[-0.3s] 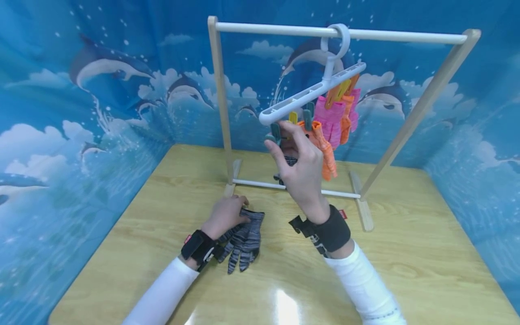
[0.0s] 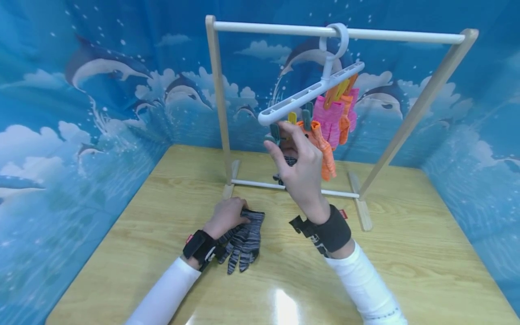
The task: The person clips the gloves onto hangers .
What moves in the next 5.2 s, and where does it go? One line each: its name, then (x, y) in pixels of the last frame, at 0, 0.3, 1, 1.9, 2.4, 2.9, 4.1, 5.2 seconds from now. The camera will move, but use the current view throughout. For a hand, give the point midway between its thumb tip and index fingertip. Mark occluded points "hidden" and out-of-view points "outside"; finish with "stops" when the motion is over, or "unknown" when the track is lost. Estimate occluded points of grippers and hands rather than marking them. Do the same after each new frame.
gray and black striped glove: (245, 238) (246, 236) (253, 222) (266, 198) (272, 189) (274, 189) (276, 183) (260, 175)
left hand: (248, 216) (251, 211) (258, 197) (265, 176) (268, 164) (270, 161) (269, 149) (252, 143)
right hand: (270, 135) (269, 135) (268, 135) (269, 134) (272, 134) (272, 133) (274, 132) (264, 149)

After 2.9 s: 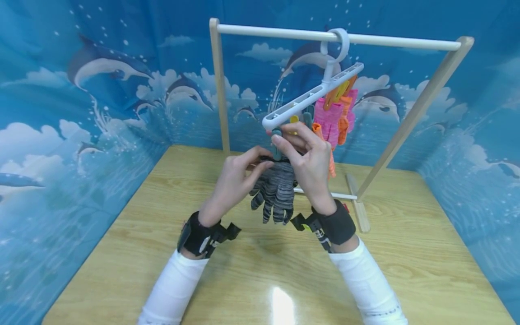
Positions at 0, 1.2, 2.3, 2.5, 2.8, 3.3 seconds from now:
gray and black striped glove: (275, 189) (278, 183) (261, 175) (257, 172) (248, 165) (242, 155)
left hand: (272, 161) (271, 150) (254, 143) (250, 145) (240, 141) (231, 138)
right hand: (275, 134) (276, 133) (266, 150) (265, 161) (266, 167) (278, 169)

